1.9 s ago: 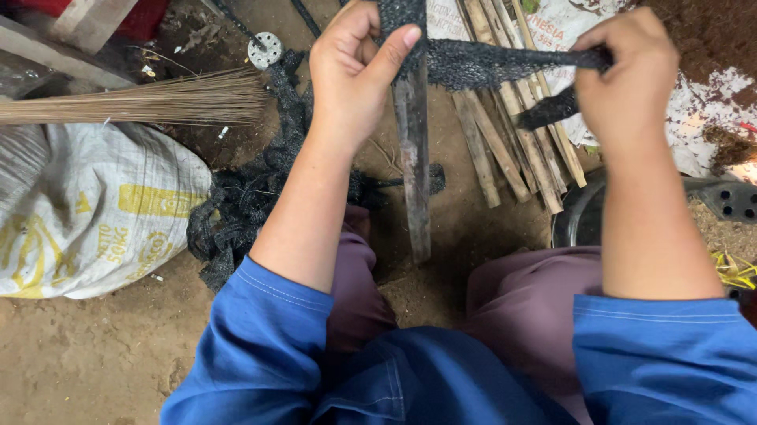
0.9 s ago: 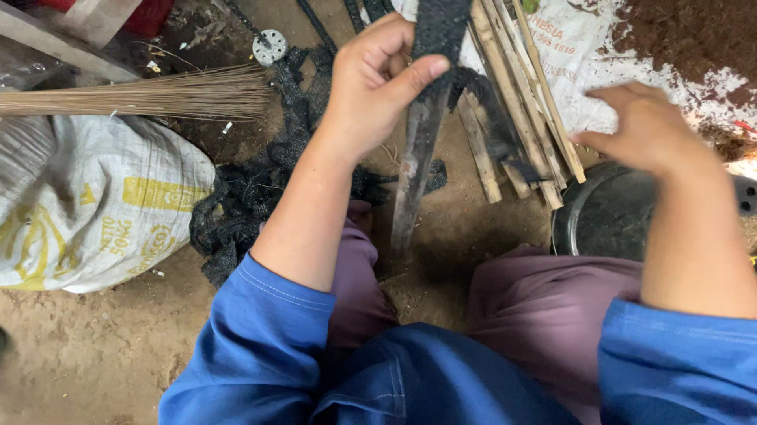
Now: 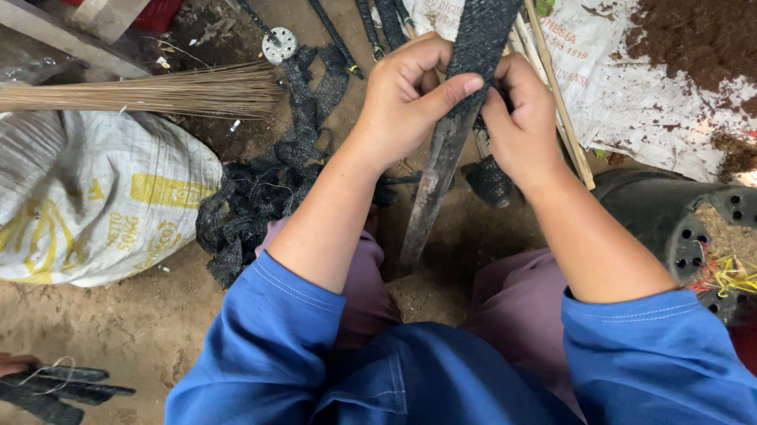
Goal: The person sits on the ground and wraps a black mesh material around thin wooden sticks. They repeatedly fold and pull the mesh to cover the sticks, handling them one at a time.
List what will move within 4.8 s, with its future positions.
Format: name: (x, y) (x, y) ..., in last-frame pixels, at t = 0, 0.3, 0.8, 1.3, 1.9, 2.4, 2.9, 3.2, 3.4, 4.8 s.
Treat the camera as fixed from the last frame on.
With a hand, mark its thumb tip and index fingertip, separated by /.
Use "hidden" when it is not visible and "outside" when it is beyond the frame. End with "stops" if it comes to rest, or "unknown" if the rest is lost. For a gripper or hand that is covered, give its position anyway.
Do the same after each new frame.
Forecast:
flat wooden stick: (453, 124) (444, 119) (446, 115) (447, 81) (451, 133) (445, 122) (429, 101) (427, 87) (437, 97) (465, 84)
black mesh strip: (475, 65) (467, 83) (448, 51) (434, 46) (459, 97) (469, 88) (448, 75) (426, 75) (431, 88) (430, 72)
left hand: (476, 84)/(453, 83) (462, 69)/(435, 73) (458, 53)/(436, 48) (453, 49)/(426, 64) (462, 82)/(461, 67) (450, 66)/(451, 51) (424, 39)/(410, 32) (420, 40)/(401, 41) (409, 44)/(404, 45) (403, 47)/(405, 41)
right hand: (491, 92)/(488, 89) (484, 90)/(489, 98) (462, 103)/(474, 98) (444, 115)/(455, 109) (459, 116)/(472, 104) (537, 88)/(525, 84) (537, 123)/(508, 107) (462, 151)/(442, 117) (432, 152)/(417, 129) (439, 143)/(434, 95)

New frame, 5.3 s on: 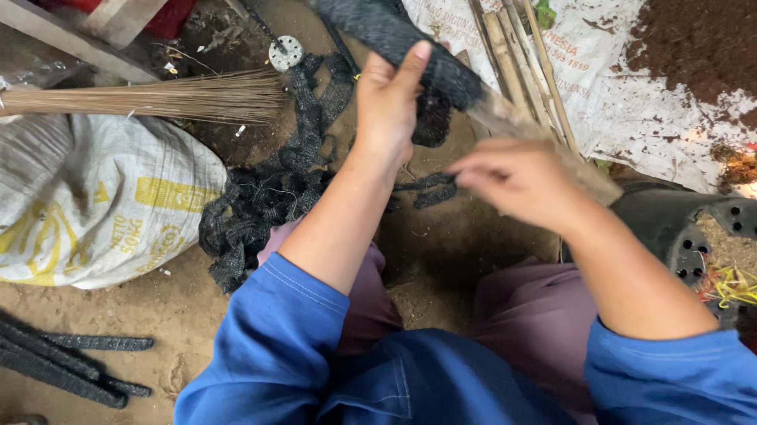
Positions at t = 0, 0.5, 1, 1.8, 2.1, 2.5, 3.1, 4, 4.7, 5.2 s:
flat wooden stick: (477, 100) (491, 127) (515, 134) (510, 122) (521, 128) (524, 135) (496, 140) (477, 139) (473, 124) (465, 115)
black mesh strip: (444, 80) (486, 109) (509, 92) (500, 118) (503, 138) (505, 151) (487, 139) (478, 97) (495, 106) (474, 96)
left hand: (424, 48)/(427, 45) (493, 84)/(489, 78) (499, 105)/(482, 101) (495, 95)/(492, 93) (510, 126)/(506, 118) (510, 126)/(507, 123) (481, 114)/(476, 106) (493, 106)/(506, 92) (470, 73)/(486, 73) (457, 57)/(466, 58)
right hand: (475, 176)/(467, 161) (473, 132)/(497, 106) (499, 109)/(493, 100) (538, 86)/(507, 79) (556, 92)/(517, 96) (545, 102)/(511, 120) (515, 116)/(479, 129) (495, 117)/(475, 125) (540, 94)/(536, 93) (527, 126)/(521, 111)

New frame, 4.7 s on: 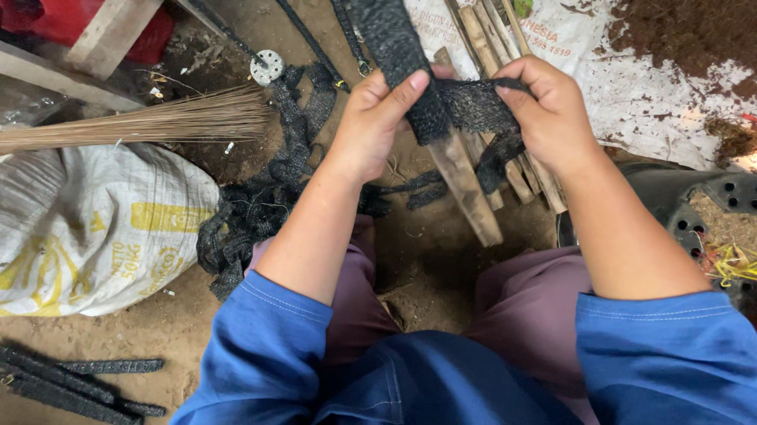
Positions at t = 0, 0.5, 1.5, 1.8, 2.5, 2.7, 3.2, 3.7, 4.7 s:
flat wooden stick: (433, 128) (428, 118) (417, 140) (415, 125) (416, 114) (414, 115) (426, 111) (435, 106) (391, 147)
black mesh strip: (455, 106) (433, 99) (445, 116) (421, 102) (404, 106) (401, 108) (399, 108) (402, 107) (401, 130)
left hand: (423, 78)/(440, 76) (412, 62)/(422, 62) (414, 74)/(410, 71) (404, 62)/(401, 56) (373, 69)/(380, 56) (366, 76)/(367, 62) (356, 85)/(362, 74) (359, 94)/(369, 84) (372, 46)/(385, 58)
right hand: (501, 90)/(497, 89) (489, 123)/(479, 110) (502, 106)/(493, 94) (472, 140)/(461, 121) (414, 150)/(419, 152) (413, 151)/(416, 153) (410, 142)/(419, 153) (421, 133)/(424, 138) (440, 131)/(440, 131)

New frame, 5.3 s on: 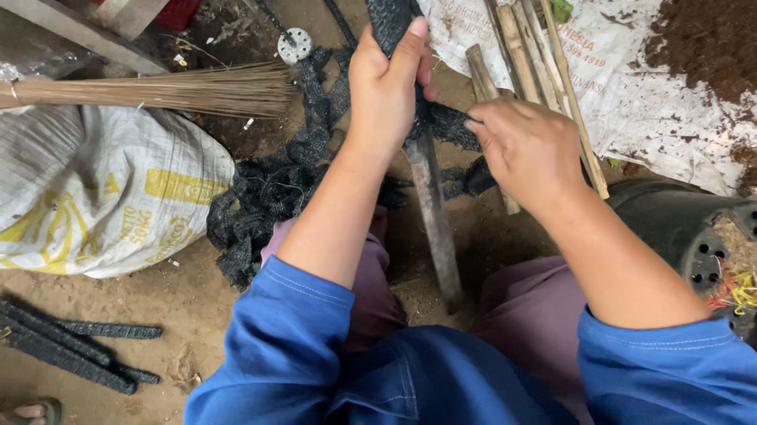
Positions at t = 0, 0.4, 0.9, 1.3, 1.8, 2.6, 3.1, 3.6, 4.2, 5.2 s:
flat wooden stick: (416, 132) (423, 100) (442, 121) (444, 131) (434, 131) (421, 110) (447, 106) (459, 121) (440, 123) (433, 149)
black mesh strip: (435, 120) (395, 29) (441, 103) (444, 110) (462, 119) (430, 106) (439, 117) (442, 108) (425, 111) (445, 123)
left hand: (421, 22)/(420, 43) (419, 37)/(417, 36) (432, 47)/(423, 25) (423, 28)/(466, 52) (406, 32)/(449, 52) (356, 24)/(386, 30) (365, 30)/(397, 32) (386, 37)/(413, 49) (338, 40)/(385, 51) outside/(425, 31)
right hand: (471, 122)/(475, 120) (448, 140)/(455, 141) (456, 126)/(469, 117) (473, 131)/(469, 121) (555, 120)/(544, 106) (519, 170)/(492, 158) (447, 210)/(433, 181) (442, 163)/(443, 128) (416, 173)/(431, 164) (487, 122)/(500, 106)

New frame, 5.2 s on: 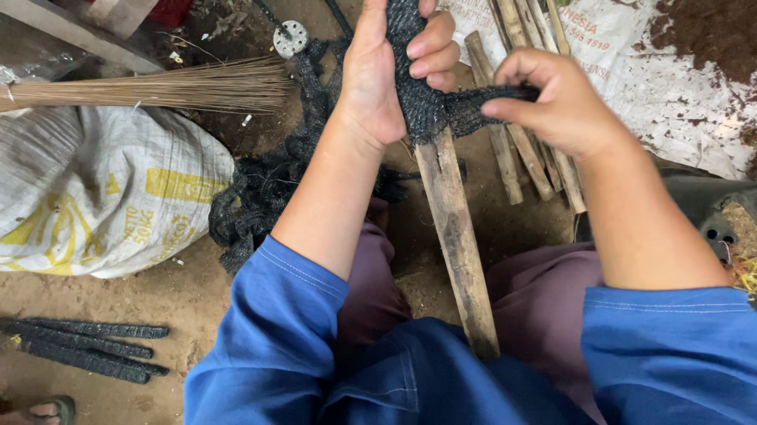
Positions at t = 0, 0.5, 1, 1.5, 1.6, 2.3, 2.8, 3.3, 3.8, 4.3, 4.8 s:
flat wooden stick: (431, 139) (438, 139) (433, 139) (441, 137) (442, 137) (456, 118) (470, 127) (469, 127) (467, 135) (450, 148) (443, 158)
black mesh strip: (444, 112) (459, 112) (465, 113) (453, 117) (439, 118) (436, 115) (437, 108) (439, 109) (448, 108) (438, 114) (454, 117)
left hand: outside/(420, 17) outside/(434, 20) outside/(431, 23) outside/(431, 21) outside/(427, 20) (293, 49)/(351, 45) (326, 48)/(387, 55) (329, 43)/(394, 46) (322, 36)/(396, 34) (322, 17)/(400, 24) (307, 15)/(397, 24)
right hand: (486, 111)/(500, 95) (555, 86)/(563, 74) (600, 76)/(598, 69) (602, 185)/(582, 159) (538, 222)/(514, 196) (416, 188)/(418, 183) (430, 138)/(433, 129) (456, 125)/(452, 112) (450, 157)/(444, 112) (479, 128)/(458, 113) (470, 110)/(465, 100)

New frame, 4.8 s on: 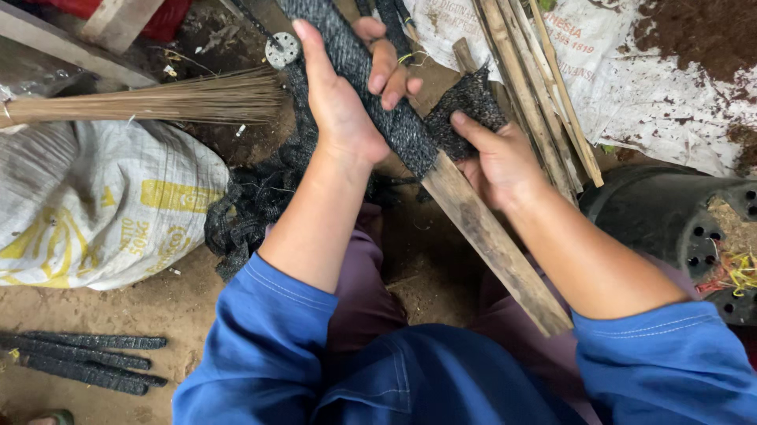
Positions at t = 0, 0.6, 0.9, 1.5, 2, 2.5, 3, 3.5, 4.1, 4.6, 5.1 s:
flat wooden stick: (431, 165) (423, 163) (434, 140) (446, 113) (457, 123) (446, 134) (436, 119) (420, 117) (459, 120) (454, 106) (452, 98)
black mesh strip: (440, 124) (436, 142) (418, 137) (434, 109) (432, 104) (439, 119) (428, 111) (352, 35) (435, 68) (424, 76) (416, 71)
left hand: (293, 30)/(380, 36) (308, 28)/(385, 41) (291, 49)/(358, 47) (344, 42)/(359, 55) (370, 20)/(385, 26) (406, 54)/(426, 82) (396, 59)/(421, 87) (378, 48)/(397, 63) (467, 79)/(469, 83) (466, 88)/(447, 86) (453, 89)/(429, 84)
right hand: (457, 117)/(453, 108) (484, 121)/(478, 125) (441, 180)/(423, 158) (461, 144)/(451, 136) (467, 133)/(474, 120) (474, 117)/(480, 111) (458, 148)/(455, 141) (447, 151)/(441, 135) (478, 119)/(475, 104) (481, 111)/(466, 108) (467, 120)/(456, 107)

